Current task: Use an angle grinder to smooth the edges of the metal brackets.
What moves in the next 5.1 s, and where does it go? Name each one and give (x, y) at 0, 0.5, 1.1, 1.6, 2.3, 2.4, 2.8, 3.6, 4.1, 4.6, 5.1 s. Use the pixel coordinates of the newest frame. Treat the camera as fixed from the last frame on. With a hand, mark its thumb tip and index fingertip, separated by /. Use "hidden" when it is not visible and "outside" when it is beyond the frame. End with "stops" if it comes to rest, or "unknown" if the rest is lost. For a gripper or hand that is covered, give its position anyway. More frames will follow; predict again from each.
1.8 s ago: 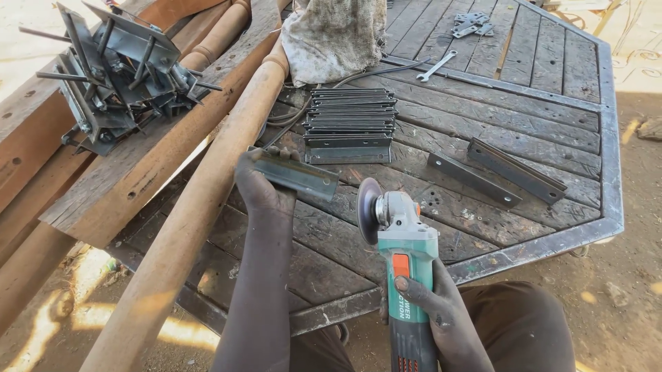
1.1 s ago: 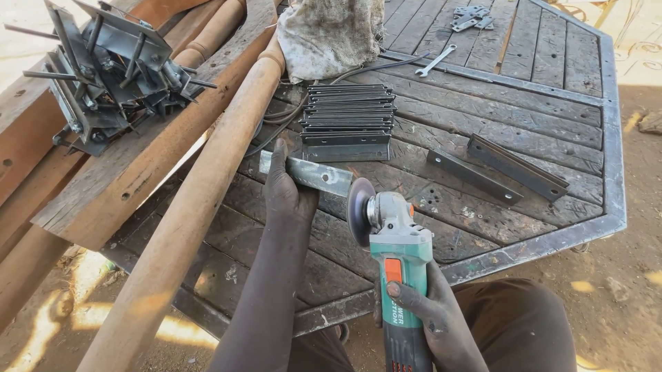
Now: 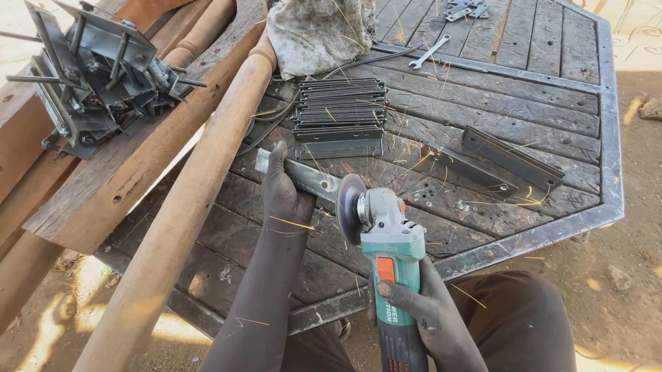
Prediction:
teal angle grinder: (393, 260) (387, 260) (390, 258) (429, 252) (423, 255) (416, 258) (408, 260) (427, 258) (424, 260) (434, 252) (434, 272)
steel angle bracket: (301, 177) (298, 169) (306, 164) (302, 170) (317, 158) (319, 160) (334, 161) (297, 170) (315, 181) (323, 177) (321, 168)
left hand: (283, 144)/(287, 143) (283, 136)/(285, 135) (291, 135)/(282, 133) (276, 146)/(277, 147) (289, 139)/(280, 139) (285, 139)/(280, 136) (299, 139)/(304, 150) (261, 131)/(270, 137) (267, 147)/(282, 143) (274, 139)/(295, 137) (266, 136)/(289, 133)
right hand: (382, 286)/(383, 249) (366, 287)/(384, 248) (366, 283)/(400, 255) (404, 275)/(424, 238) (396, 275)/(421, 252) (391, 280)/(421, 247) (384, 287)/(414, 261) (408, 280)/(420, 243) (397, 282)/(431, 256) (406, 273)/(441, 253) (423, 298)/(418, 263)

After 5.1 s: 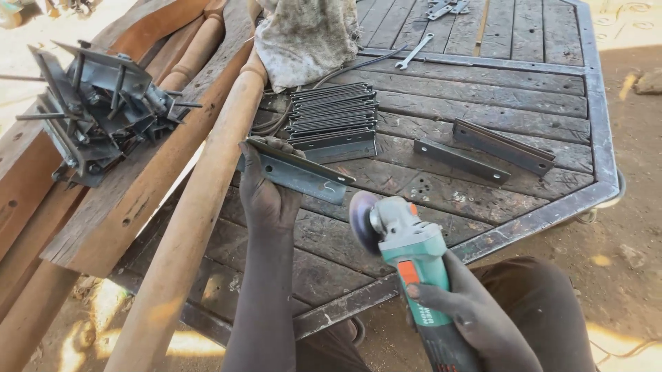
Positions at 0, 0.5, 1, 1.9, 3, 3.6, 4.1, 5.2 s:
teal angle grinder: (419, 262) (419, 266) (578, 234) (602, 237) (467, 247) (452, 244) (446, 245) (440, 248)
steel angle bracket: (296, 172) (291, 180) (319, 168) (330, 147) stops
steel angle bracket: (461, 161) (461, 161) (461, 161) (461, 161) (372, 191) (367, 197) (364, 202) (350, 201)
left hand: (243, 146)/(266, 142) (242, 145)/(266, 146) (317, 178)/(317, 173) (383, 142)/(389, 114) (361, 162)/(369, 180) (360, 163)/(360, 190) (360, 167)/(358, 191) (347, 168)/(354, 190)
right hand: (409, 289)/(405, 256) (406, 299)/(405, 245) (558, 250)/(554, 242) (593, 245)/(572, 232) (481, 256)/(434, 252) (462, 254)/(423, 259) (449, 257)/(422, 255) (439, 265)/(421, 250)

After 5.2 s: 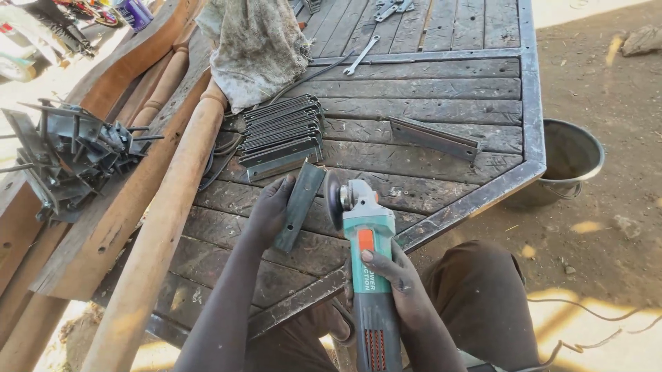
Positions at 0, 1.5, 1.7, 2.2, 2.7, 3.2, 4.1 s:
teal angle grinder: (369, 240) (358, 222) (375, 218) (396, 220) (396, 225) (381, 233) (382, 232)
steel angle bracket: (300, 205) (301, 197) (299, 197) (294, 178) (303, 185) (310, 199) (311, 200)
left hand: (291, 175)/(302, 194) (288, 175)/(301, 194) (281, 175)/(290, 197) (275, 174)/(278, 190) (288, 198)/(300, 176) (304, 190)/(305, 192) (301, 198)/(306, 195)
right hand: (364, 255)/(357, 243) (328, 244)/(360, 214) (345, 241)/(380, 208) (378, 236)/(392, 214) (384, 241)/(389, 228) (371, 248)/(372, 239) (374, 248)/(375, 234)

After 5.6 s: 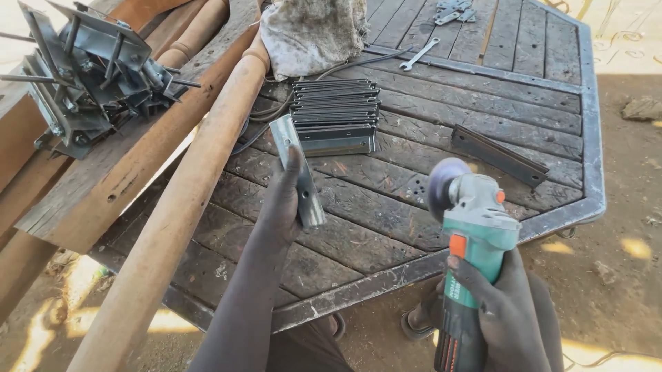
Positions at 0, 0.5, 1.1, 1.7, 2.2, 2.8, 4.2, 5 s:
teal angle grinder: (476, 244) (435, 261) (406, 244) (409, 242) (396, 254) (393, 251) (414, 255) (442, 249)
steel angle bracket: (298, 173) (292, 167) (307, 148) (314, 150) (310, 153) (309, 146) (330, 162) (320, 163)
left hand: (292, 153)/(298, 154) (282, 130)/(290, 141) (274, 116)/(298, 113) (284, 118)/(298, 122) (277, 121)/(297, 119) (279, 116)/(298, 109) (318, 126)/(318, 130) (298, 122)/(307, 124)
right hand: (454, 262)/(471, 236) (434, 275)/(408, 257) (398, 254)/(392, 239) (401, 255)/(393, 242) (383, 276)/(392, 243) (369, 269)/(390, 230) (387, 278)/(426, 258) (410, 269)/(450, 244)

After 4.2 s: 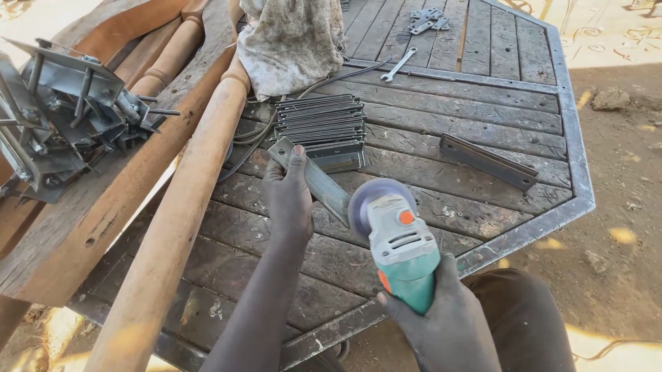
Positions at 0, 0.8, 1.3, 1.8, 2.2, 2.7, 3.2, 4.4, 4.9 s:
teal angle grinder: (405, 269) (432, 261) (440, 262) (406, 275) (386, 285) (384, 285) (391, 282) (413, 267) (486, 264)
steel angle bracket: (314, 183) (305, 184) (305, 180) (286, 184) (300, 188) (295, 188) (295, 184) (299, 187) (301, 193)
left hand: (300, 148)/(300, 151) (280, 146)/(288, 147) (281, 148)/(286, 153) (258, 164)/(269, 165) (277, 171)/(287, 166) (271, 164)/(281, 164) (270, 163)/(280, 163) (271, 160)/(283, 159) (304, 155)/(309, 154)
right hand: (381, 295)/(418, 270) (403, 283)/(440, 254) (413, 283)/(435, 245) (393, 299)/(402, 256) (370, 310)/(385, 258) (365, 312)/(382, 259) (383, 303)/(388, 263) (384, 292)/(428, 268) (483, 278)/(457, 271)

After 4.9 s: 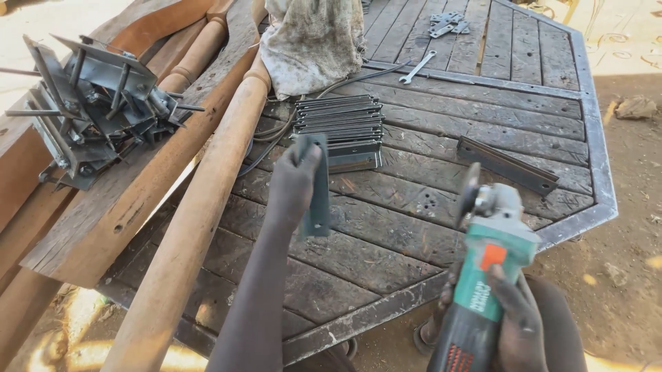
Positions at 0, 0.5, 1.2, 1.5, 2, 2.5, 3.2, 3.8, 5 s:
teal angle grinder: (493, 258) (572, 276) (600, 280) (606, 283) (588, 284) (559, 278) (432, 227) (423, 227) (424, 227)
steel angle bracket: (313, 186) (341, 167) (316, 169) stops
dark steel angle bracket: (506, 167) (506, 167) (500, 167) (485, 192) (471, 193) (372, 169) (354, 167) (360, 170) (364, 171)
dark steel angle bracket: (510, 159) (510, 159) (512, 164) (502, 178) (493, 176) stops
left hand: (318, 148)/(322, 148) (332, 165)/(331, 162) (473, 158)/(496, 146) (474, 160)/(483, 146) (444, 172)/(459, 172) (355, 153)/(347, 186) (324, 161)/(331, 190) (330, 164)/(338, 191) (333, 166)/(339, 194)
right hand: (490, 271)/(464, 265) (584, 285)/(532, 266) (613, 291)/(560, 273) (610, 294)/(568, 271) (595, 293)/(549, 277) (561, 289)/(516, 280) (422, 235)/(414, 227) (407, 237)/(410, 226) (407, 237)/(412, 229)

